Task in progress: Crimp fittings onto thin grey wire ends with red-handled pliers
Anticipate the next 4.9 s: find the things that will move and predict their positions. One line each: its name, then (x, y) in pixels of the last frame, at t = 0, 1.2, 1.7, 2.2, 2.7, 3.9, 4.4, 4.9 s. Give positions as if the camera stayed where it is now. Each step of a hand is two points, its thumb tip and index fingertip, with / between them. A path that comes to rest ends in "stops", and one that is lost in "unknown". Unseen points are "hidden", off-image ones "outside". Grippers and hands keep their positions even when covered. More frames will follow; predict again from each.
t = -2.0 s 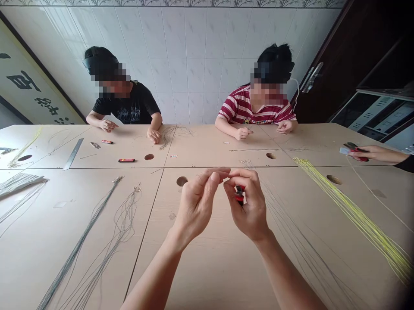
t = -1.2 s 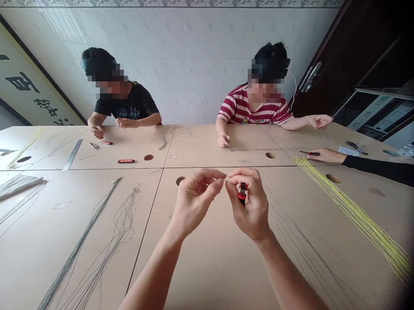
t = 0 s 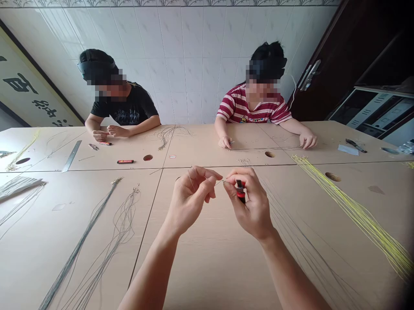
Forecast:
left hand: (213, 177)/(216, 183) (214, 183)/(214, 194) (213, 185)/(214, 195) (213, 185)/(215, 194) (213, 185)/(214, 195) (204, 185)/(208, 189) (206, 187)/(212, 194) (205, 188)/(212, 195)
right hand: (228, 185)/(227, 187) (228, 189)/(224, 191) (226, 189)/(223, 191) (227, 190)/(224, 191) (226, 189)/(224, 191) (229, 190)/(237, 196) (235, 190)/(245, 198) (237, 192)/(247, 199)

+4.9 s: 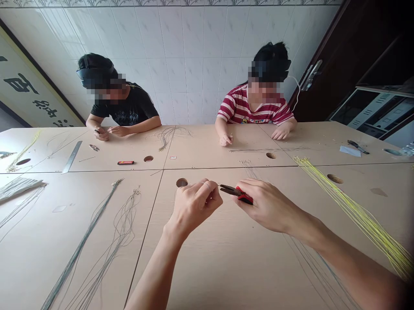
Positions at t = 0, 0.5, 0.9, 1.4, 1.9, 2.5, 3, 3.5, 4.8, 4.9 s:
red-handled pliers: (239, 193) (239, 193) (240, 193) (250, 193) (256, 204) (253, 204) (248, 212) (247, 217) (224, 211) (224, 212)
thin grey wire: (218, 186) (219, 186) (220, 186) (227, 188) (230, 202) (226, 197) (222, 210) (219, 214) (203, 209) (205, 210)
left hand: (206, 191)/(214, 198) (206, 193)/(215, 200) (208, 192)/(216, 199) (223, 194)/(224, 197) (224, 204)/(206, 213) (198, 180)/(199, 193) (214, 176)/(209, 189) (216, 182)/(211, 195) (184, 172)/(184, 179) (184, 173)/(184, 179)
right hand: (238, 195)/(249, 203) (239, 195)/(252, 202) (240, 195)/(254, 200) (249, 195)/(263, 200) (259, 204)/(270, 209) (258, 206)/(267, 210) (255, 212)/(261, 219) (253, 217)/(260, 224) (209, 205)/(208, 214) (209, 207)/(210, 216)

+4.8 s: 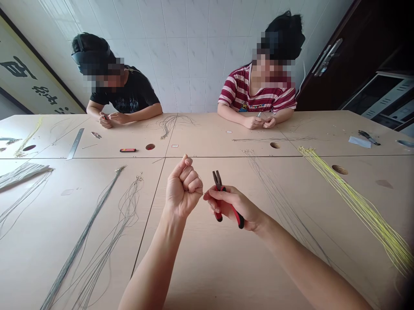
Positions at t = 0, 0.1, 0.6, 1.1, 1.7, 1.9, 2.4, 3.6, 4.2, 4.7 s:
red-handled pliers: (223, 196) (224, 197) (242, 187) (244, 187) (239, 189) (239, 189) (241, 190) (243, 187) (245, 191) (244, 192)
thin grey wire: (203, 195) (204, 196) (210, 184) (221, 180) (221, 181) (221, 181) (222, 181) (223, 184) stops
left hand: (185, 159)/(184, 165) (185, 159)/(184, 165) (180, 160)/(183, 164) (219, 183)/(221, 183) (220, 184)/(222, 188) (221, 183)/(223, 187) (221, 183)/(223, 188) (223, 186)/(225, 192) (220, 186)/(222, 190) (219, 186)/(222, 191)
right hand: (209, 190)/(207, 200) (209, 193)/(210, 201) (225, 183)/(230, 192) (227, 182)/(231, 188) (229, 183)/(227, 188) (229, 183)/(227, 187) (228, 183)/(228, 187) (227, 185)/(227, 189) (229, 187)/(232, 194) (229, 188)/(231, 193)

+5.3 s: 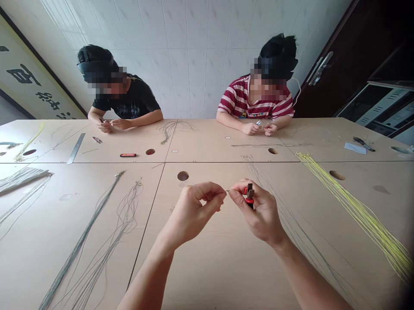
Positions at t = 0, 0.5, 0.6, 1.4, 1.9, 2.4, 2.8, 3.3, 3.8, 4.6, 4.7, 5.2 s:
red-handled pliers: (250, 197) (247, 197) (247, 197) (236, 211) (242, 204) (243, 204) (246, 202) (245, 202) (247, 205) (252, 203) (251, 203) (248, 201)
left hand: (223, 195)/(226, 200) (223, 193)/(224, 197) (223, 192)/(223, 198) (222, 193)/(219, 202) (219, 194)/(222, 196) (217, 196)/(220, 201) (223, 197)/(224, 200) (221, 194)/(223, 202) (220, 191)/(224, 189) (222, 195)/(224, 198) (223, 196)/(223, 194) (222, 194)/(223, 202)
right hand: (232, 191)/(235, 200) (230, 192)/(232, 201) (229, 193)/(231, 201) (235, 197)/(226, 201) (240, 198)/(230, 201) (238, 200)/(231, 203) (230, 198)/(233, 204) (236, 198)/(233, 203) (242, 194)/(236, 201) (238, 197)/(237, 203) (237, 198)/(237, 204) (231, 196)/(235, 204)

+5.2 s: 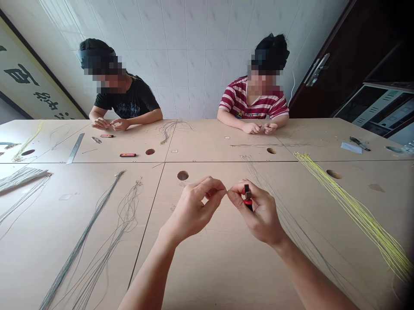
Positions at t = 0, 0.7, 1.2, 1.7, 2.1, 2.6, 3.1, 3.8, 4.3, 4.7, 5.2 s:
red-handled pliers: (248, 198) (243, 200) (237, 190) (238, 190) (237, 192) (242, 188) (241, 190) (241, 189) (239, 187) (232, 188) (230, 188)
thin grey wire: (226, 192) (223, 188) (217, 183) (218, 184) (218, 184) (220, 189) (220, 190) (222, 188) (219, 184) (217, 179) (216, 179)
left hand: (222, 192)/(223, 199) (224, 191)/(222, 189) (213, 185)/(214, 191) (212, 185)/(212, 191) (214, 185)/(212, 193) (214, 189)/(215, 196) (218, 188)/(219, 193) (219, 185)/(216, 193) (218, 180)/(215, 189) (213, 177)/(210, 186) (214, 177)/(210, 186)
right hand: (231, 194)/(235, 202) (238, 191)/(230, 195) (226, 186)/(225, 191) (226, 187)/(227, 192) (224, 187)/(224, 191) (225, 187)/(226, 194) (224, 189)/(229, 198) (225, 187)/(229, 197) (224, 183)/(225, 195) (223, 185)/(234, 197) (226, 187)/(233, 196)

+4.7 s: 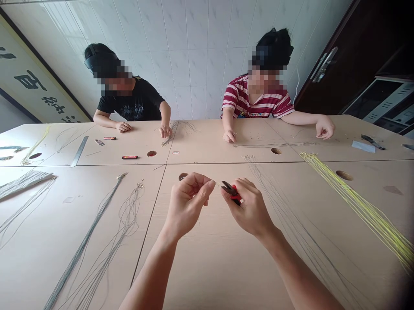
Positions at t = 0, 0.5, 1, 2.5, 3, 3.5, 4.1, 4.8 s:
red-handled pliers: (234, 193) (231, 192) (231, 192) (232, 192) (236, 191) (238, 206) (237, 209) (247, 202)
thin grey wire: (217, 184) (217, 184) (216, 183) (217, 184) (220, 185) (220, 203) (218, 205) (231, 198)
left hand: (213, 181)/(210, 192) (214, 181)/(210, 192) (215, 183)/(212, 192) (215, 183)/(211, 194) (218, 192)/(218, 199) (214, 203)/(198, 216) (214, 206)/(202, 220) (185, 240)/(175, 257)
right hand: (224, 189)/(237, 202) (228, 191)/(235, 201) (229, 190)/(236, 201) (231, 188)/(231, 196) (236, 188)/(237, 197) (239, 199)/(244, 210) (236, 201)/(244, 215) (241, 196)/(252, 211)

